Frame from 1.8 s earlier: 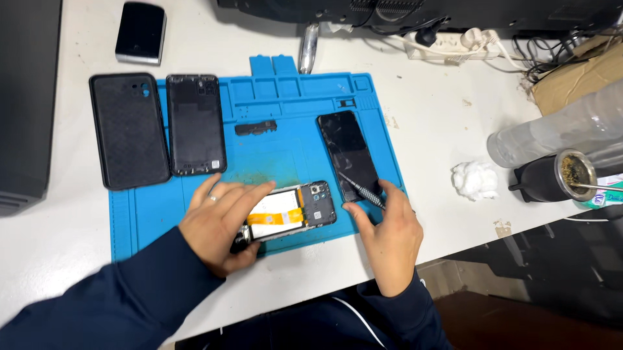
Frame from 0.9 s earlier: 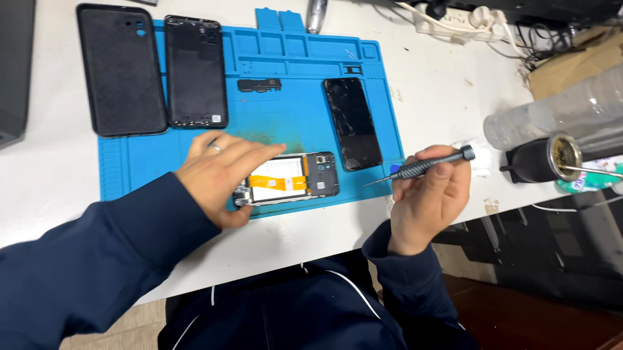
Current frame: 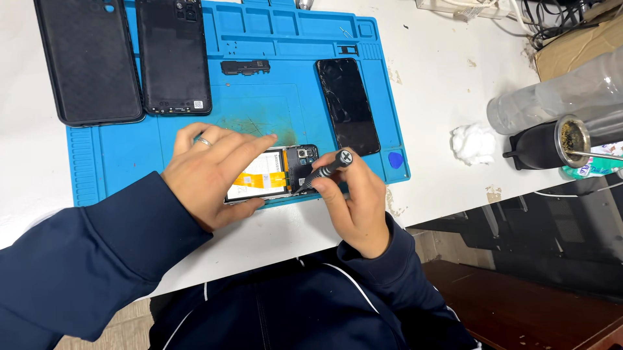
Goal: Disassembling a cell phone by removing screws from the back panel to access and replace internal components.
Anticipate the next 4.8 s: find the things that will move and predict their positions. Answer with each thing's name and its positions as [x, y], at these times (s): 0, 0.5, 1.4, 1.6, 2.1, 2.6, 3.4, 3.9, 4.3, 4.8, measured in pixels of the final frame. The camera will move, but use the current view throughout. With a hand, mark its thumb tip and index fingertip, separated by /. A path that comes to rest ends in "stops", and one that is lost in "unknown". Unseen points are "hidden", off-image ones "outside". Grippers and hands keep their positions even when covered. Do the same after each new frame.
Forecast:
precision screwdriver: [322, 173] [321, 172] [312, 179] [313, 177] [310, 175] [303, 173] [317, 175] [310, 171] [318, 175] [320, 175]
right hand: [320, 176]/[318, 167] [318, 174]/[317, 165] [314, 185]/[302, 170] [321, 183]/[304, 165] [312, 178]/[299, 167] [309, 174]/[294, 162] [306, 179]/[301, 166] [310, 179]/[307, 167] [306, 183]/[313, 170] [302, 186]/[313, 169]

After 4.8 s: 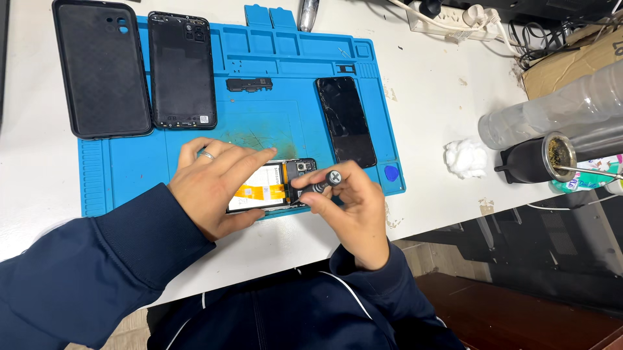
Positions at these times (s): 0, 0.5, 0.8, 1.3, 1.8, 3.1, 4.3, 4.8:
precision screwdriver: [317, 187] [243, 251] [230, 259] [315, 244] [315, 247] [311, 246] [318, 247] [333, 252]
left hand: [256, 212]/[270, 156] [256, 212]/[271, 156] [263, 211]/[269, 154] [264, 211]/[270, 155] [265, 212]/[272, 156] [262, 212]/[271, 155] [273, 207]/[277, 157] [283, 174]/[285, 195]
right hand: [301, 197]/[311, 181] [289, 220]/[288, 215] [250, 264]/[237, 254] [307, 251]/[304, 240] [310, 249]/[310, 245] [306, 245]/[307, 247] [311, 249]/[313, 249] [331, 250]/[331, 251]

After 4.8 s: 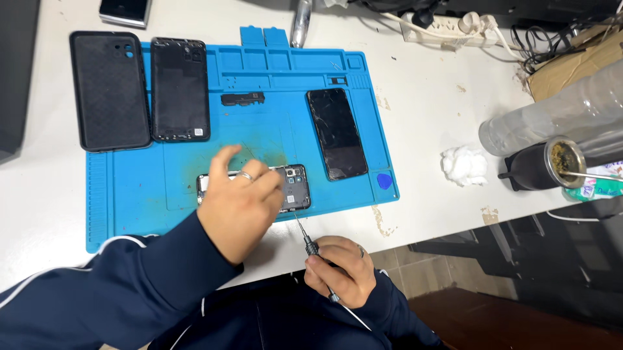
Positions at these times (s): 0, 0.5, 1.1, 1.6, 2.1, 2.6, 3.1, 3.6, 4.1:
precision screwdriver: [315, 258] [318, 260] [318, 258] [338, 242] [330, 222] [313, 197] [307, 198] [295, 201] [297, 199]
left hand: [265, 180]/[269, 201] [274, 171]/[274, 188] [262, 76]/[256, 80] [264, 101]/[265, 109] [276, 213]/[280, 170] stops
right hand: [315, 256]/[313, 257] [312, 258]/[315, 258] [312, 261]/[315, 255] [327, 247]/[331, 242] [325, 224]/[327, 213] [318, 198]/[310, 188] [312, 202]/[305, 191] [302, 204]/[288, 191] [301, 199]/[290, 190]

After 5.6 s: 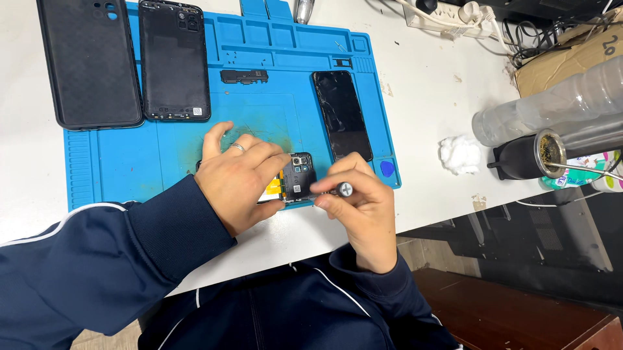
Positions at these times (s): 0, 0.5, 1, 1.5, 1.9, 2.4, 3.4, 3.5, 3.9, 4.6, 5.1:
precision screwdriver: [322, 194] [323, 189] [324, 189] [325, 194] [326, 193] [342, 220] [327, 235] [321, 240] [316, 240] [353, 224] [358, 227]
left hand: [281, 205]/[287, 159] [281, 204]/[286, 158] [281, 203]/[287, 157] [281, 203]/[287, 158] [280, 202]/[287, 159] [277, 202]/[284, 161] [278, 203]/[285, 162] [277, 202]/[285, 162] [281, 201]/[287, 157] [290, 207]/[279, 226] [265, 97]/[267, 117]
right hand: [313, 197]/[315, 185] [324, 189]/[315, 181] [330, 189]/[322, 184] [324, 196]/[324, 187] [315, 197]/[320, 187] [329, 214]/[330, 206] [315, 234]/[314, 230] [310, 239]/[311, 236] [312, 241]/[316, 239] [349, 225]/[355, 218] [354, 225]/[358, 218]

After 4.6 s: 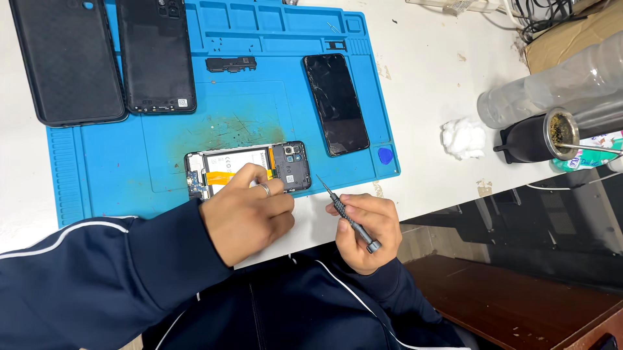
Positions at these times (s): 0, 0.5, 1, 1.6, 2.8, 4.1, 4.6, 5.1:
precision screwdriver: [349, 217] [353, 220] [356, 218] [354, 194] [348, 173] [364, 146] [351, 156] [342, 160]
left hand: [284, 200]/[273, 220] [252, 87]/[255, 108] [254, 31]/[251, 39] [276, 199]/[279, 153] [267, 200]/[274, 153] [266, 200]/[264, 148] stops
right hand: [344, 218]/[350, 211] [349, 218]/[353, 211] [350, 217]/[354, 210] [345, 197]/[353, 187] [342, 176]/[345, 167] [356, 148]/[367, 140] [341, 157]/[348, 149] [332, 163]/[341, 151]

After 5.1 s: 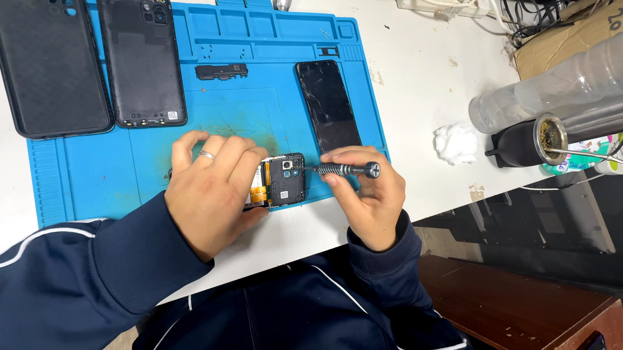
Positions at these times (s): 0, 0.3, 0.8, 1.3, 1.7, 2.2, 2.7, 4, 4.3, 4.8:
precision screwdriver: [340, 169] [335, 169] [309, 157] [295, 153] [301, 145] [305, 152] stops
right hand: [330, 172]/[339, 160] [324, 173]/[334, 162] [306, 161]/[302, 150] [290, 152]/[276, 146] [302, 145]/[292, 135] [303, 144]/[301, 139] [303, 147]/[296, 139] [299, 156]/[308, 135] [308, 148]/[300, 143] [300, 153]/[305, 140]

